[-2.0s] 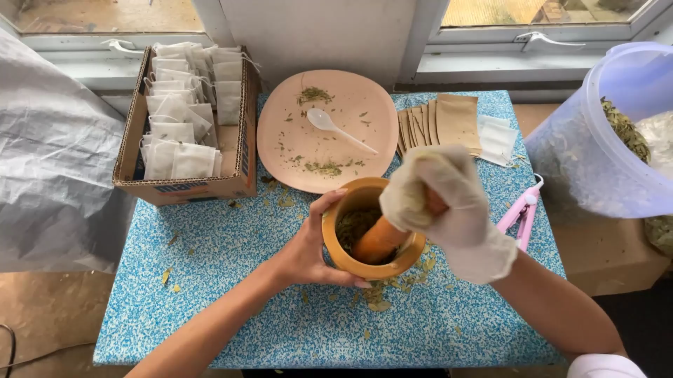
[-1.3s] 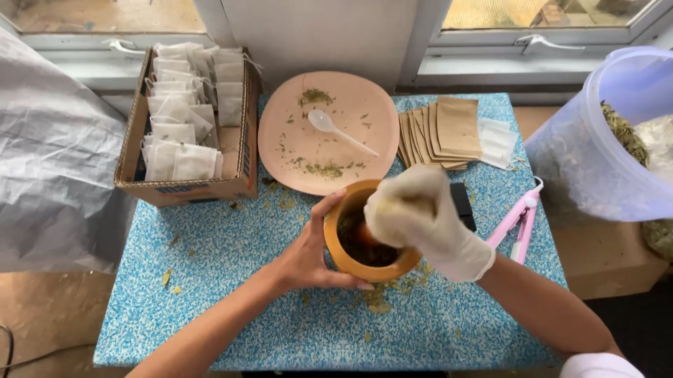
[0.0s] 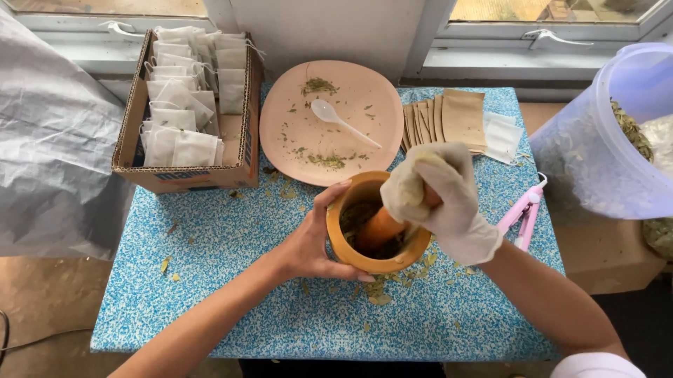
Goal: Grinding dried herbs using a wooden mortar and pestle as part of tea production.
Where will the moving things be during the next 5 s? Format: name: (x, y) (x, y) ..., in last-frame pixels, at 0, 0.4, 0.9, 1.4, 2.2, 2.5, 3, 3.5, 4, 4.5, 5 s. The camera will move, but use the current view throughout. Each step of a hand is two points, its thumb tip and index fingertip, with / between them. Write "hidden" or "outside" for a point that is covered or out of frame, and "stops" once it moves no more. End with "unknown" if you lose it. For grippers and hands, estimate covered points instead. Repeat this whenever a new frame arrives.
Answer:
wooden pestle: (397, 214) (394, 222) (395, 220) (391, 215) (405, 225) (401, 199) (397, 221) (395, 229) (402, 209) (404, 208) (410, 204)
right hand: (415, 160)/(418, 212) (370, 231)/(396, 261) (408, 167)/(413, 214) (378, 212)/(398, 245) (370, 224)/(410, 259) (422, 124)/(421, 157) (365, 221)/(393, 254) (367, 233)/(402, 264) (374, 206)/(402, 244) (384, 189)/(411, 235) (393, 196)/(424, 229)

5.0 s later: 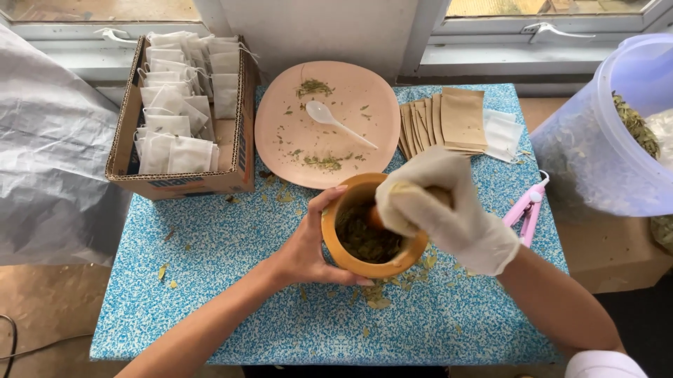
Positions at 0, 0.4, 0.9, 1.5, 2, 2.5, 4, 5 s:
wooden pestle: (404, 209) (386, 219) (386, 225) (387, 217) (387, 228) (392, 218) (389, 224) (387, 230)
right hand: (386, 200)/(418, 234) (374, 203)/(413, 231) (376, 212)/(401, 252) (405, 170)/(412, 219) (381, 223)/(394, 260) (427, 167)/(410, 215) (392, 222)/(403, 266) (368, 231)/(395, 271)

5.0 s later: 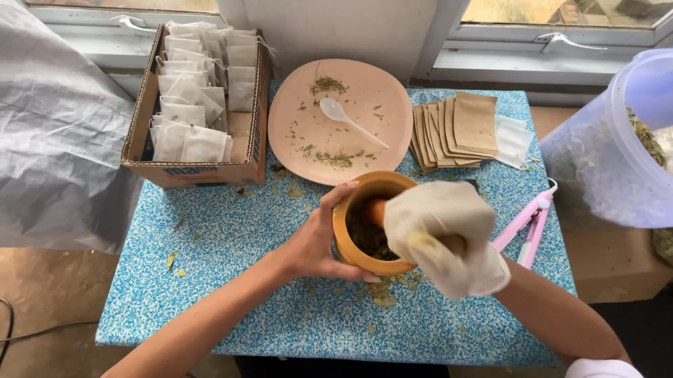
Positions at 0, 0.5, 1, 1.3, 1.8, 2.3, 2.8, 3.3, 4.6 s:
wooden pestle: (410, 227) (408, 209) (408, 238) (407, 218) (406, 208) (407, 216) (403, 235) (420, 237) (413, 225)
right hand: (392, 227)/(415, 268) (442, 139)/(433, 185) (392, 255)/(409, 284) (382, 215)/(413, 252) (399, 183)/(407, 225) (397, 206)/(417, 241) (395, 270)/(404, 284) (423, 271)/(429, 286) (402, 219)/(415, 263)

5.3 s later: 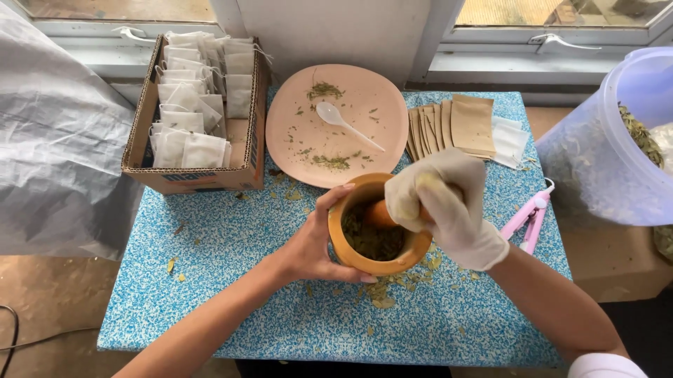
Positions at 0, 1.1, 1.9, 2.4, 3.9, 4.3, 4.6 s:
wooden pestle: (408, 207) (404, 232) (401, 211) (396, 222) (394, 237) (420, 227) (408, 195)
right hand: (406, 172)/(416, 229) (402, 244)/(413, 274) (402, 175)/(403, 224) (397, 224)/(403, 267) (373, 252)/(392, 280) (432, 212)/(429, 264) (444, 136)/(421, 184)

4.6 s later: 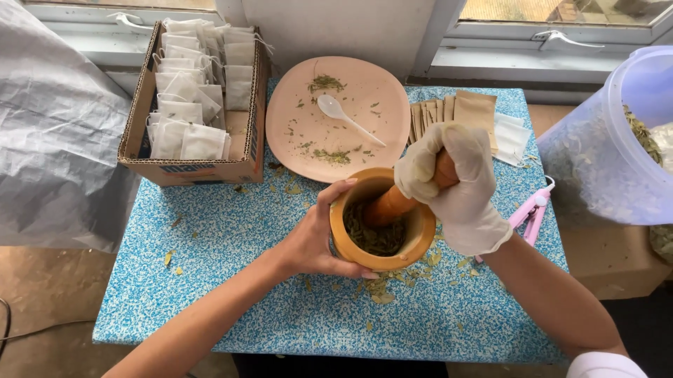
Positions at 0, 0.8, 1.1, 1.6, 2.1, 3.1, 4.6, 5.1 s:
wooden pestle: (410, 191) (426, 217) (406, 217) (405, 216) (398, 229) (408, 225) (421, 219) (415, 237)
right hand: (448, 131)/(424, 180) (426, 239)/(426, 264) (376, 236)/(396, 255) (407, 244)/(405, 257) (430, 252)/(414, 268) (418, 259)/(409, 270) (416, 206)/(436, 256) (379, 260)/(398, 289)

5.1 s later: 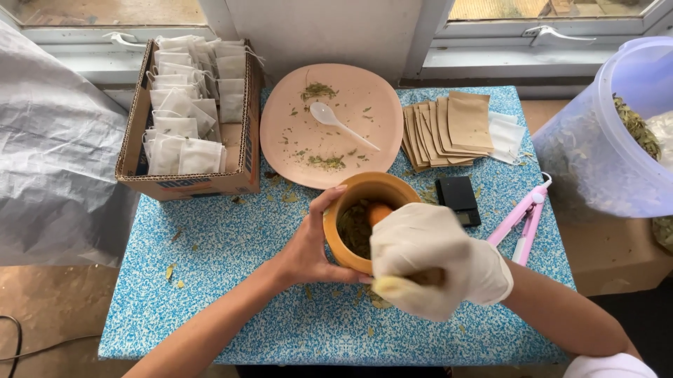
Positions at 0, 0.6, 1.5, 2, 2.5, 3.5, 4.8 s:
wooden pestle: (403, 244) (399, 224) (398, 241) (395, 214) (386, 222) (396, 229) (388, 219)
right hand: (367, 268)/(388, 295) (374, 221)/(405, 261) (366, 276)/(388, 283) (392, 179)/(417, 215) (385, 193)/(400, 238) (370, 233)/(399, 266) (400, 176)/(410, 228)

